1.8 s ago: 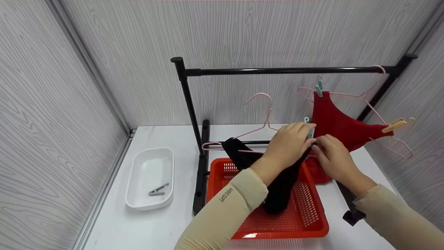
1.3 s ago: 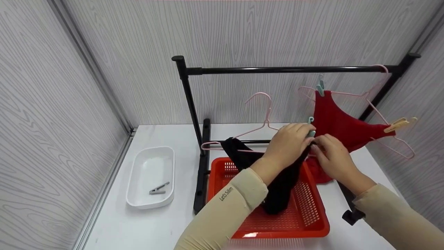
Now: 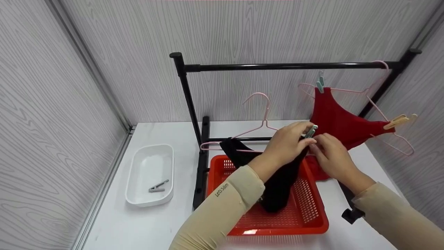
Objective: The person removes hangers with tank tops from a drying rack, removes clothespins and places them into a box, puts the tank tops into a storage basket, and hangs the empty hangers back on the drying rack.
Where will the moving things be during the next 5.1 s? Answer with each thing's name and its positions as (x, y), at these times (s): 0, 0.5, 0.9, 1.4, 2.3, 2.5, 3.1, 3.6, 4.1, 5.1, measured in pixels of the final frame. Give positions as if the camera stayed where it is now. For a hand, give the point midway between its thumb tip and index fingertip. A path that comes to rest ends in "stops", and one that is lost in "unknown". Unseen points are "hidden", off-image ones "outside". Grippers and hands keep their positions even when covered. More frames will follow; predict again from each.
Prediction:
teal clothespin: (312, 131) (310, 133) (309, 131) (292, 126) (235, 124) (216, 125) (169, 145) (160, 163) (159, 170) (160, 178)
pink wire hanger: (265, 123) (264, 125) (266, 124) (269, 118) (274, 124) (275, 125) (277, 123) stops
left hand: (311, 130) (310, 129) (307, 125) (292, 125) (236, 121) (217, 122) (171, 142) (161, 158) (158, 168) (158, 176)
right hand: (307, 141) (307, 143) (309, 143) (312, 144) (316, 145) (316, 145) (319, 146) stops

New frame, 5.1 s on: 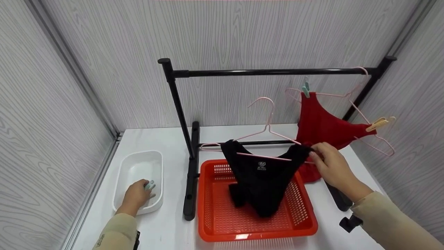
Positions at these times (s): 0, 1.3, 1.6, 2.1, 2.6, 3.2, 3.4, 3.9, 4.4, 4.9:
left hand: (147, 183) (165, 148) (178, 146) (203, 140) (221, 140) (225, 142) (224, 143) (217, 142) (201, 137) (196, 141)

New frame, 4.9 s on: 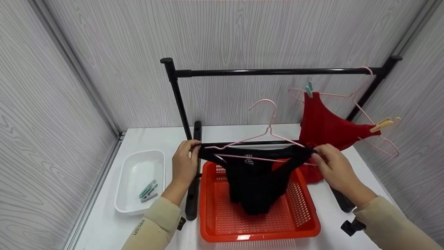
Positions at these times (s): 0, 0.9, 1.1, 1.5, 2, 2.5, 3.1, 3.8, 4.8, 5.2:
black tank top: (257, 177) (257, 179) (258, 181) (261, 183) (265, 185) (268, 187) stops
pink wire hanger: (269, 130) (272, 127) (275, 123) (274, 124) (272, 124) (270, 126) (269, 127) (265, 128) (263, 130) (258, 132)
left hand: (198, 141) (198, 149) (202, 153) (210, 160) (220, 168) (225, 171) (229, 156) (231, 136) (234, 138) (230, 140)
right hand: (309, 152) (310, 151) (311, 149) (310, 149) (308, 150) (307, 151) (306, 151) (303, 151) stops

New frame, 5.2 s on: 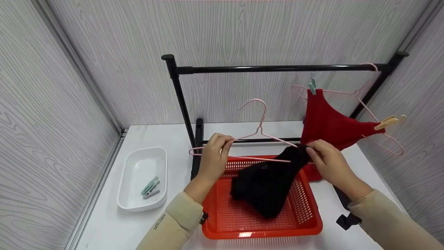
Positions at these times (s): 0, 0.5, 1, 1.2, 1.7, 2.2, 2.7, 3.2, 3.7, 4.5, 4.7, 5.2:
black tank top: (268, 185) (279, 184) (280, 183) (280, 183) (280, 183) (279, 184) (279, 185) (279, 185) (277, 185) (273, 188) stops
pink wire hanger: (259, 129) (252, 128) (246, 129) (242, 127) (239, 125) (237, 123) (234, 122) (233, 122) (233, 122) (236, 123) stops
left hand: (231, 137) (225, 136) (218, 136) (215, 136) (213, 134) (211, 133) (208, 133) (207, 132) (208, 133) (210, 134) stops
right hand: (302, 148) (313, 140) (321, 136) (324, 135) (321, 137) (313, 140) (312, 143) (311, 143) (305, 146) (287, 157) (284, 157) (289, 152)

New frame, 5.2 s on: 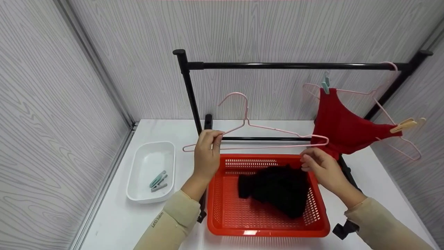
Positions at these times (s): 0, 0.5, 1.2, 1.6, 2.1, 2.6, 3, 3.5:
pink wire hanger: (246, 122) (247, 122) (249, 123) (251, 126) (253, 124) (258, 120) stops
left hand: (221, 132) (221, 132) (223, 133) (225, 135) (228, 132) (215, 119) (193, 97) (185, 83)
right hand: (299, 152) (316, 140) (314, 137) (307, 143) (309, 146) (315, 143) stops

